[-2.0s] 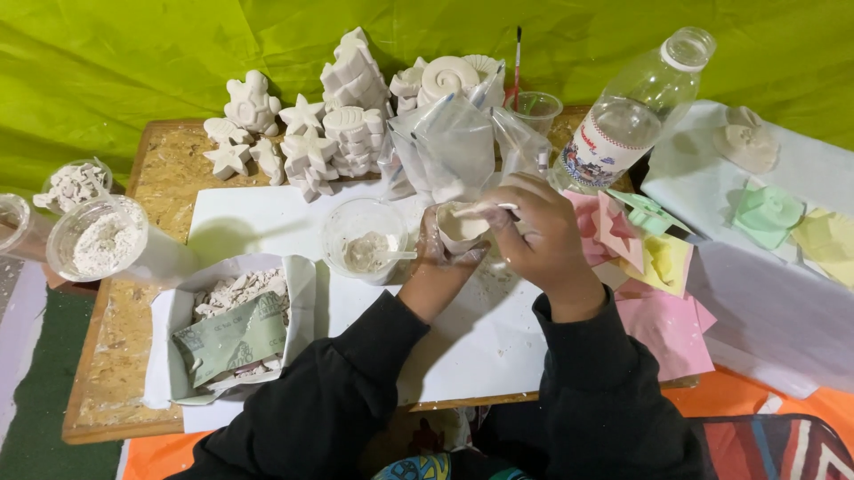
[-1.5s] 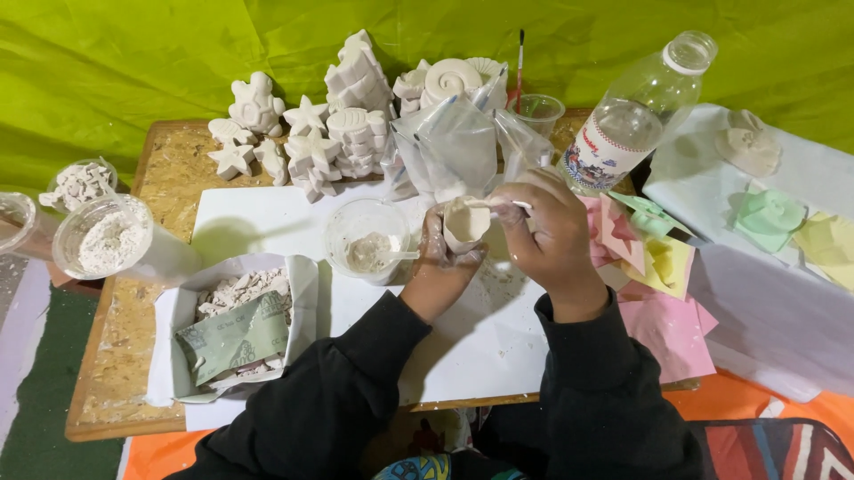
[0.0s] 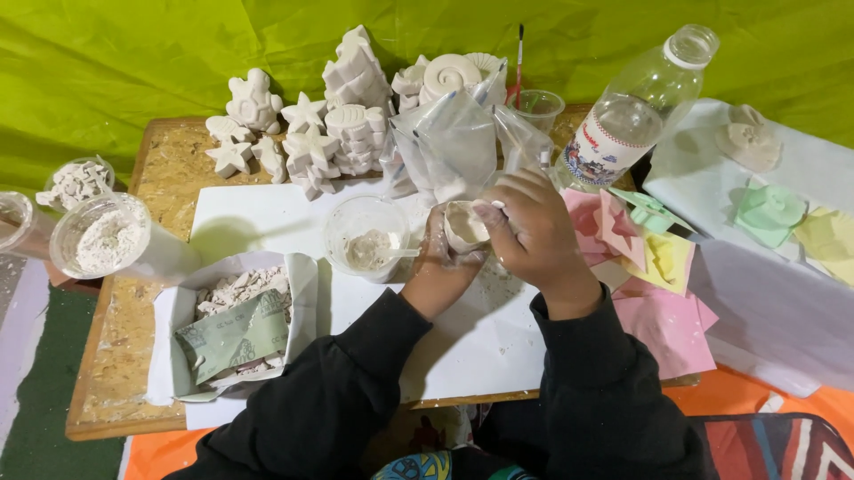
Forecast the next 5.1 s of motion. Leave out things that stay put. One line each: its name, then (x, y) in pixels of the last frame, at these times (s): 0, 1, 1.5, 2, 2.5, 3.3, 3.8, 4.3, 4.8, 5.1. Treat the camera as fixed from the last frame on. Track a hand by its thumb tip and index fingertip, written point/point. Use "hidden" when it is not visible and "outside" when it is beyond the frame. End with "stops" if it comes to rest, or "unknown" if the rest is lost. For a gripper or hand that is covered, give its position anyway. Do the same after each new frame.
small mixing cup of plaster: (464, 227) (462, 229) (459, 224) (466, 228) (464, 228) (469, 238) (464, 225) (470, 247) (459, 232) (458, 231)
white stirring stick: (488, 208) (483, 225) (478, 213) (488, 198) (490, 203) (479, 212) (500, 196) (476, 222) stops
left hand: (496, 248)/(471, 207) (494, 233)/(469, 193) (485, 231)/(459, 194) (500, 240)/(469, 201) (496, 241)/(467, 206) (496, 259)/(481, 223) (485, 234)/(460, 208) (506, 261)/(490, 226) (471, 260)/(478, 229) (440, 238)/(437, 235)
right hand: (475, 202)/(478, 210) (476, 202)/(477, 227) (464, 199)/(467, 213) (474, 179)/(480, 183) (475, 189)/(484, 208) (463, 209)/(458, 215) (494, 182)/(495, 194) (466, 218)/(471, 233) (463, 216)/(479, 241) (472, 209)/(468, 230)

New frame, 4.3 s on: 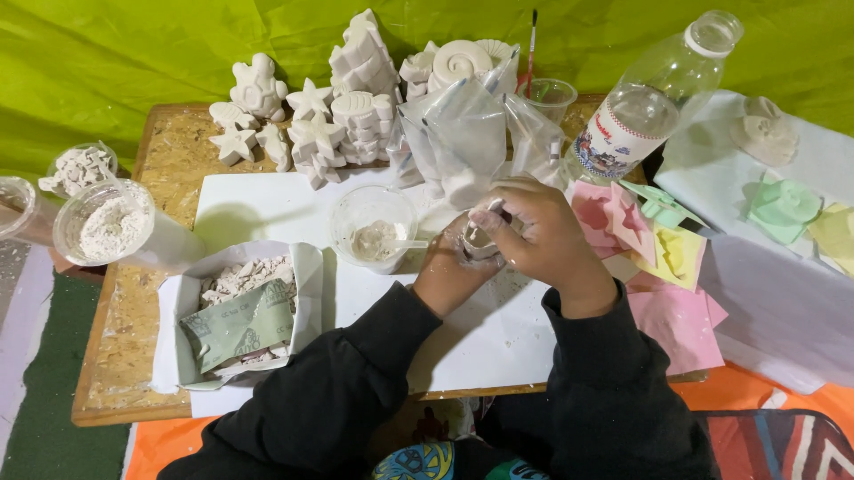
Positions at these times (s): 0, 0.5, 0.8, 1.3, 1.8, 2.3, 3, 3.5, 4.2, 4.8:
small mixing cup of plaster: (478, 239) (466, 224) (464, 222) (464, 219) (466, 217) (467, 218) (467, 216) (471, 218) (467, 221) (462, 213)
white stirring stick: (486, 213) (487, 216) (491, 216) (498, 198) (497, 193) (492, 205) (500, 190) (505, 190) (491, 196) (496, 200)
left hand: (515, 254)/(498, 218) (477, 252)/(485, 220) (446, 230)/(443, 226) (473, 243)/(471, 226) (482, 235)/(452, 195) (482, 237)/(460, 194) (494, 230)/(465, 195) (491, 229)/(467, 194) (484, 249)/(468, 216) (457, 249)/(443, 222)
right hand: (475, 209)/(480, 225) (473, 207)/(488, 233) (482, 200)/(477, 222) (481, 188)/(480, 198) (479, 187)/(485, 199) (479, 199)/(487, 215) (483, 177)/(484, 190) (495, 170)/(494, 187) (482, 182)/(481, 200) (477, 185)/(485, 208)

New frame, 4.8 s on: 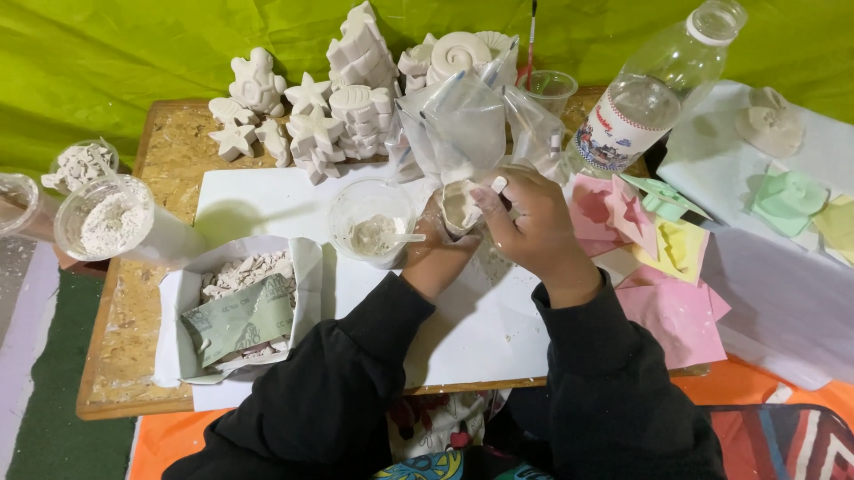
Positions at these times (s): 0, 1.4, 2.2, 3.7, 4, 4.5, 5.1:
small mixing cup of plaster: (460, 209) (452, 195) (463, 192) (458, 204) (457, 202) (460, 204) (463, 183)
white stirring stick: (488, 196) (449, 168) stops
clear plastic spoon: (406, 237) (387, 239) (389, 236) (504, 176) (515, 172) (497, 188) (380, 234)
left hand: (456, 245)/(442, 218) (397, 240)/(404, 220) (404, 241)/(400, 222) (487, 229)/(438, 178) (481, 226)/(458, 179) (476, 232)/(456, 183) (433, 210)/(417, 188)
right hand: (472, 181)/(480, 204) (404, 240)/(388, 230) (400, 223)/(393, 229) (565, 138)/(569, 143) (566, 147)/(579, 148) (520, 189)/(536, 182) (392, 228)/(376, 224)

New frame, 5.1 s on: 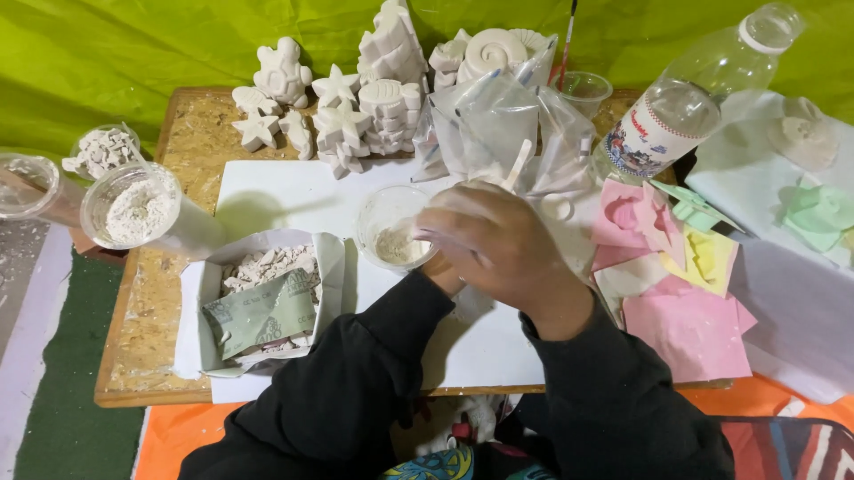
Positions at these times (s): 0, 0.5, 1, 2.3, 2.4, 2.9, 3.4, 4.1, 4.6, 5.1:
small mixing cup of plaster: (491, 184) (492, 193) (491, 204) (491, 199) (491, 199) (487, 209) (483, 216) (489, 204) (486, 201) (495, 204)
clear plastic spoon: (416, 235) (424, 238) (403, 234) (409, 234) (411, 232) (437, 216) (451, 207) (533, 185) (459, 223) (412, 249)
left hand: (458, 211)/(444, 187) (428, 226)/(417, 208) (415, 226)/(404, 222) (414, 221)/(406, 214) (426, 214)/(440, 220) (429, 223)/(422, 195) (503, 231)/(486, 187) (508, 236)/(496, 186) (484, 219)/(462, 192) (419, 213)/(414, 204)
right hand: (428, 229)/(411, 224) (440, 231)/(425, 226) (419, 233)/(404, 227) (426, 213)/(419, 198) (425, 211)/(419, 195) (441, 198)/(445, 181) (495, 166)/(503, 159) (560, 177)/(579, 173) (497, 223)/(512, 217) (437, 242)/(430, 237)

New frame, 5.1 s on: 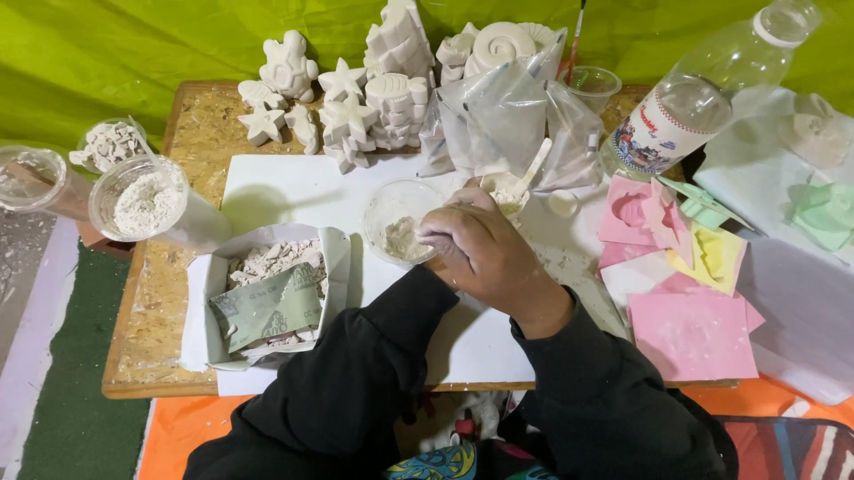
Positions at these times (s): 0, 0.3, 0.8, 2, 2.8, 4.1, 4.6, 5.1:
small mixing cup of plaster: (504, 195) (504, 195) (505, 187) (501, 195) (503, 203) (514, 220) stops
white stirring stick: (534, 165) (534, 165) (534, 165) (534, 165) (534, 165) (557, 196) (543, 194) (547, 191)
clear plastic spoon: (418, 240) (413, 239) (438, 224) (563, 162) (448, 216) stops
left hand: (427, 202)/(423, 192) (451, 201)/(436, 183) (518, 208)/(486, 172) (518, 222)/(499, 176) (514, 226)/(506, 178) (536, 248)/(524, 203) stops
right hand: (446, 231)/(439, 225) (441, 228)/(433, 220) (440, 215)/(440, 198) (631, 148)/(644, 141) (577, 145)/(620, 94) (541, 196)/(525, 199) (535, 198)/(519, 196) (538, 192)/(521, 193)

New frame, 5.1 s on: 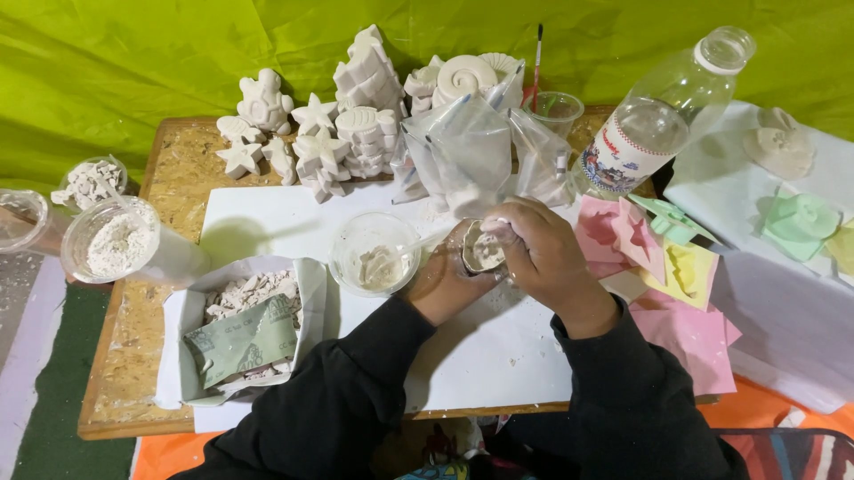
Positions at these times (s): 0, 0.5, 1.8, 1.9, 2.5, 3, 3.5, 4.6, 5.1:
small mixing cup of plaster: (483, 248) (483, 249) (483, 245) (478, 240) (472, 220) (478, 226) (484, 233) (482, 227) hidden
clear plastic spoon: (419, 245) (419, 245) (419, 245) (419, 245) (419, 245) (395, 264) (388, 269) (392, 266) (410, 254)
left hand: (505, 269)/(495, 225) (504, 270)/(496, 224) (504, 262)/(494, 212) (501, 262)/(482, 211) (517, 253)/(487, 192) (551, 253)/(515, 188) (577, 263)/(538, 197) (586, 262)/(546, 197) (520, 264)/(489, 213)
right hand: (498, 223)/(484, 223) (488, 222)/(480, 225) (501, 216)/(493, 221) (501, 218)/(490, 230) (408, 277)/(405, 232) (395, 264)/(386, 264) (378, 270)/(372, 256) (394, 260)/(390, 262) (412, 239)/(416, 237)

